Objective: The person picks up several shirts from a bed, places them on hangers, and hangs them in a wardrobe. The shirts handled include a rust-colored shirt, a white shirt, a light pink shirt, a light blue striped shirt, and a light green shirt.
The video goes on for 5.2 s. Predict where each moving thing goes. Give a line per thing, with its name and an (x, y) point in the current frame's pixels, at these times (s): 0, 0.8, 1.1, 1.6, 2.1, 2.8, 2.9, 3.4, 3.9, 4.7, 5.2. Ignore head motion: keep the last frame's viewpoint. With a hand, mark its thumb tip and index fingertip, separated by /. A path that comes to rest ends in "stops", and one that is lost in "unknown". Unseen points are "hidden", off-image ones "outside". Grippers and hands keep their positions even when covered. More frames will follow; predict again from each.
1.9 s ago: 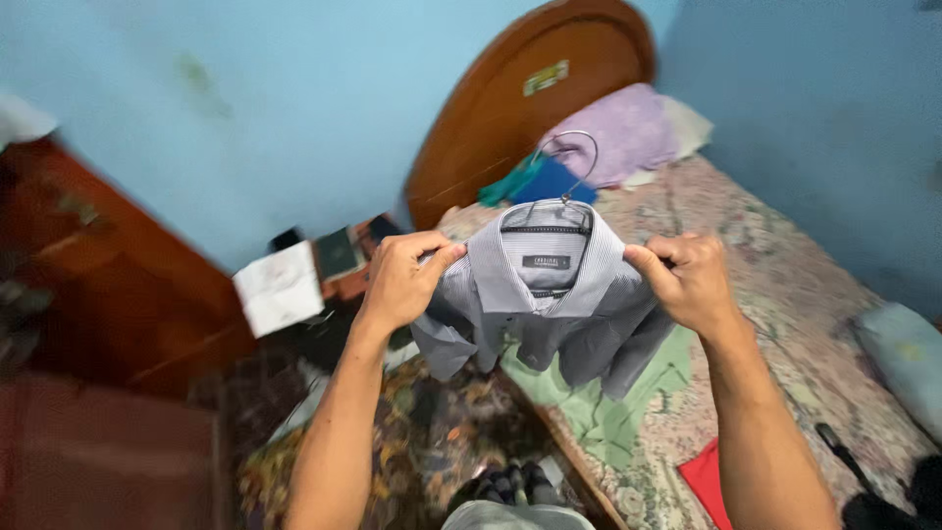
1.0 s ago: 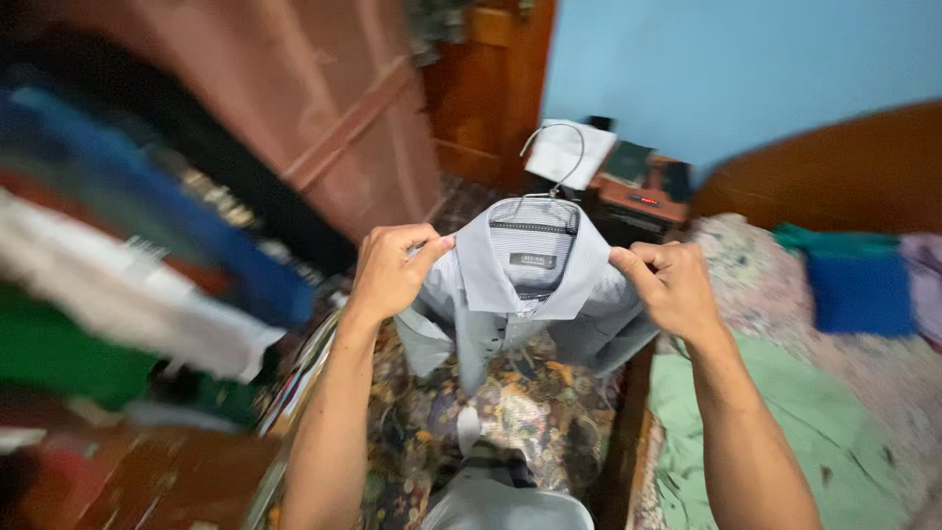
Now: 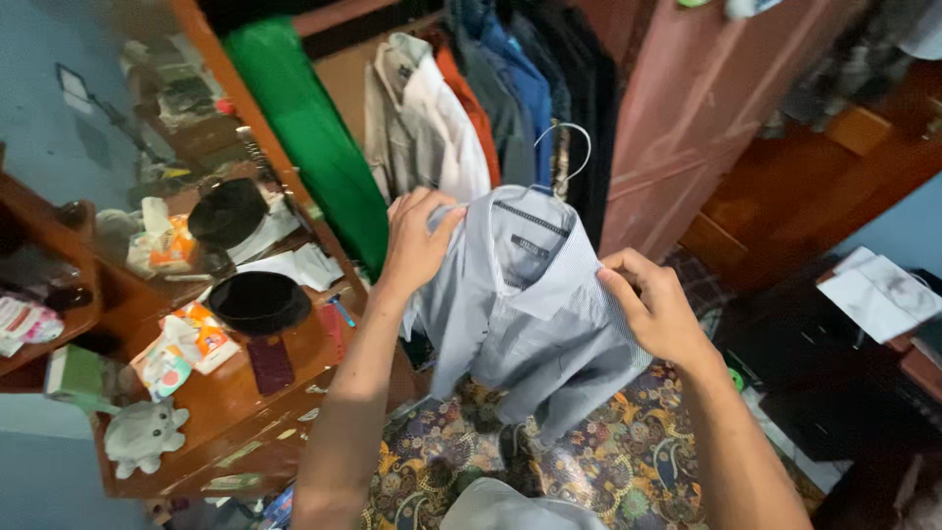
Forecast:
light blue striped shirt on a wire hanger: (518, 317) (414, 166) (405, 130) (392, 117) (379, 124) (399, 131) (403, 135) (403, 129) (399, 127) stops
left hand: (460, 213)/(452, 208) (395, 135)/(365, 107) (408, 107)/(387, 89) (363, 88)/(354, 74) (369, 88)/(357, 75) (405, 81)/(396, 66) (404, 86)/(395, 71) (405, 81)/(397, 63) (402, 91)/(397, 76) stops
right hand: (602, 274)/(598, 276) (426, 95)/(430, 104) (429, 62)/(429, 69) (390, 61)/(393, 68) (384, 53)/(384, 57) (425, 64)/(431, 62) (425, 67)/(431, 66) (432, 58)/(436, 57) (430, 58)/(435, 56) (426, 58)/(428, 58) (433, 46)/(440, 51)

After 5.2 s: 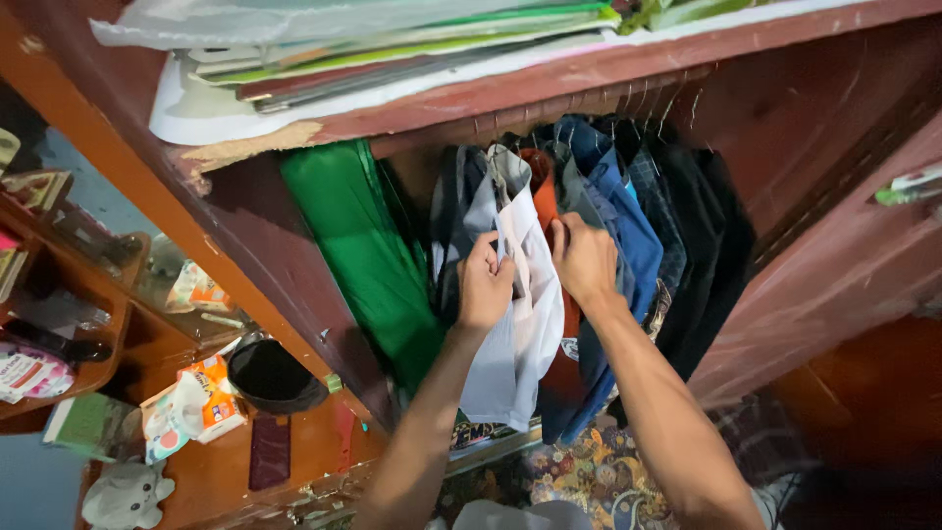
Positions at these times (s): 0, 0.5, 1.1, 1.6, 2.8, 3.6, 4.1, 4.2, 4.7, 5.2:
light blue striped shirt on a wire hanger: (486, 302) (483, 301) (480, 303) (484, 303) (490, 305) (488, 297) (484, 300) (488, 303) (457, 278) (457, 278)
left hand: (507, 256)/(501, 238) (507, 258)/(499, 238) (502, 260)/(492, 231) (503, 261)/(496, 231) (509, 256)/(502, 225) (507, 254)/(499, 228) (509, 255)/(499, 228) (513, 258)/(501, 229) (640, 333)/(649, 271) (811, 514)/(863, 477)
right hand: (554, 222)/(560, 224) (566, 223)/(572, 221) (513, 249)/(530, 253) (522, 238)/(533, 249) (548, 239)/(554, 239) (617, 195)/(634, 199) (608, 195)/(615, 208) (611, 205)/(621, 213) (701, 326)/(748, 294) outside

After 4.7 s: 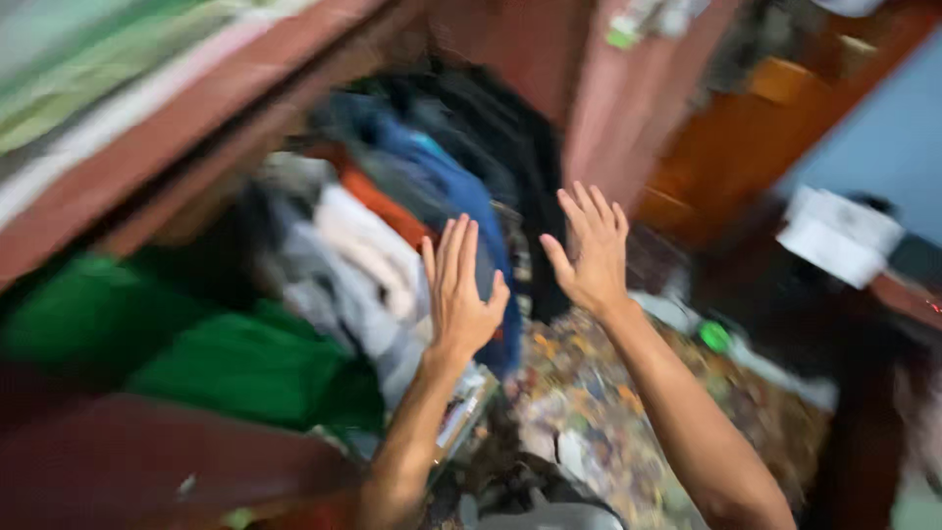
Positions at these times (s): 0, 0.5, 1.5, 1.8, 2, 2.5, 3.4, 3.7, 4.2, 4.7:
left hand: (498, 275)/(471, 219) (693, 336)/(710, 286) outside outside outside outside outside outside outside outside
right hand: (545, 238)/(564, 191) (771, 362)/(820, 334) outside outside outside outside outside outside outside outside

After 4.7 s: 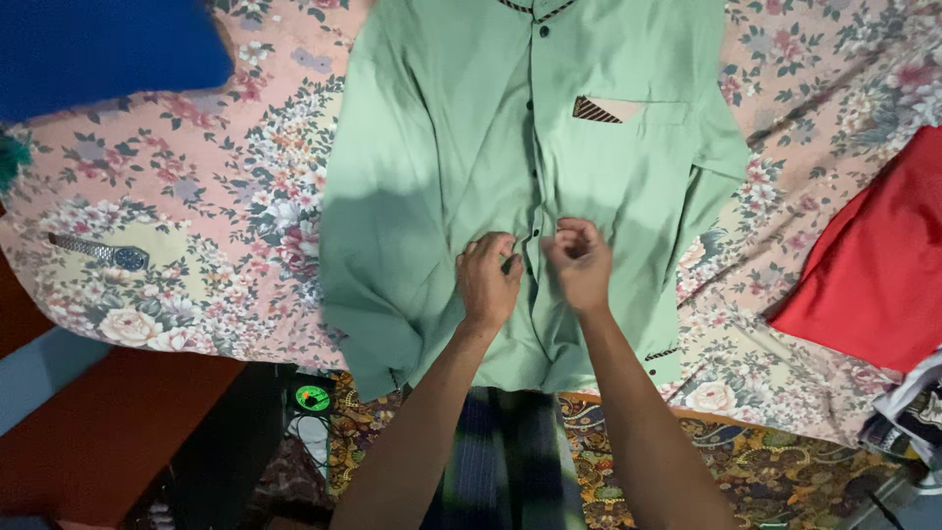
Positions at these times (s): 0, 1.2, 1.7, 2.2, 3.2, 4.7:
light green shirt on a wire hanger: (527, 184) (502, 256) (484, 333) (499, 476) outside outside
left hand: (519, 261)/(512, 242) (442, 133)/(430, 114) (414, 290)/(397, 306) outside unknown
right hand: (548, 241)/(560, 225) (530, 252)/(572, 196) (563, 296)/(571, 276) outside unknown

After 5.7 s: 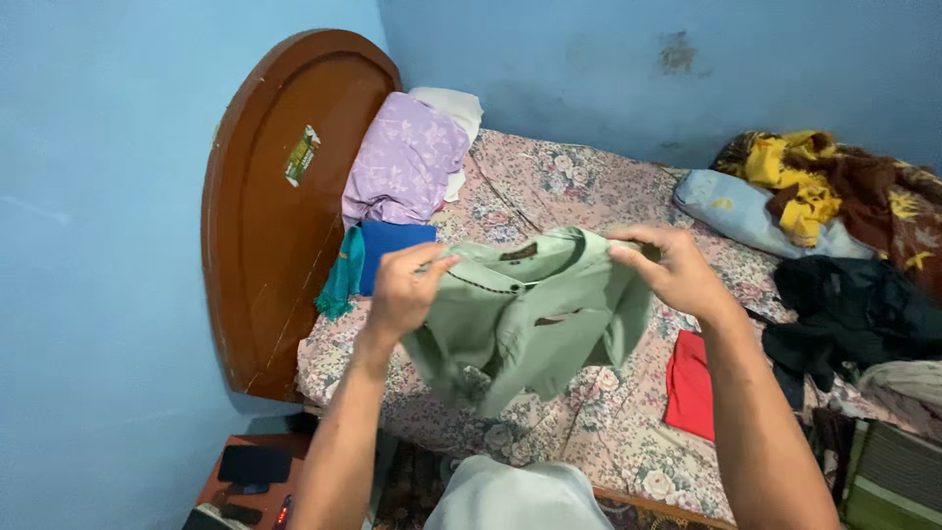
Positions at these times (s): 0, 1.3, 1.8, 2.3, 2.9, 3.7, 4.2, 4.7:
light green shirt on a wire hanger: (527, 317) (503, 337) outside outside hidden hidden hidden hidden
left hand: (452, 259)/(451, 253) (413, 365)/(406, 357) outside outside unknown
right hand: (610, 251)/(606, 237) (536, 276)/(533, 274) (415, 441)/(420, 438) outside unknown

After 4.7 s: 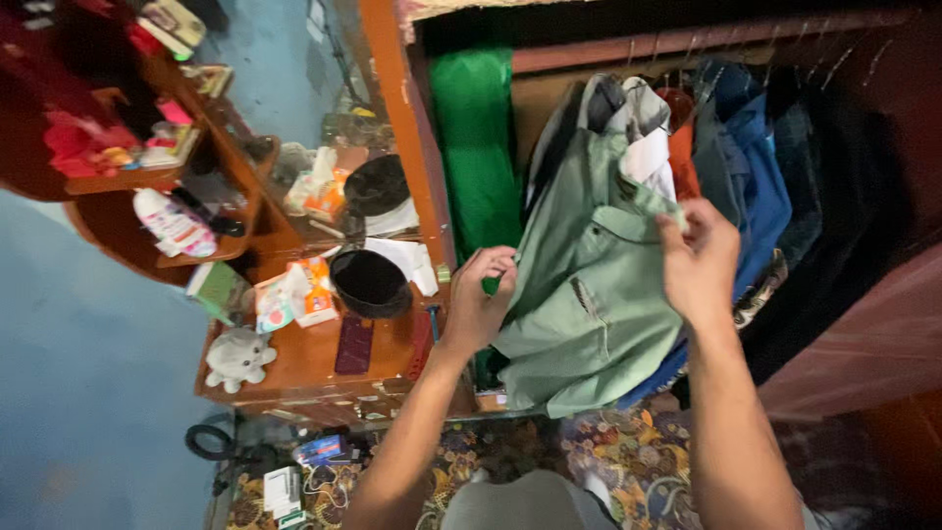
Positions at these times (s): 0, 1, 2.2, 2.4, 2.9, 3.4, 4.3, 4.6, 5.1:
light green shirt on a wire hanger: (589, 280) (574, 228) (570, 223) (562, 233) (555, 223) (551, 229) (542, 232) stops
left hand: (511, 267)/(510, 248) (569, 191)/(567, 180) (573, 193)/(559, 156) (557, 242)/(545, 204) (574, 179)/(559, 171) (557, 166)/(548, 181) stops
right hand: (659, 213)/(659, 217) (596, 135)/(603, 131) (662, 154)/(673, 144) (654, 165)/(666, 149) (618, 185)/(627, 163) (629, 161)/(623, 142) (595, 151)/(604, 141) (623, 133)/(634, 122) (634, 145)/(639, 135)

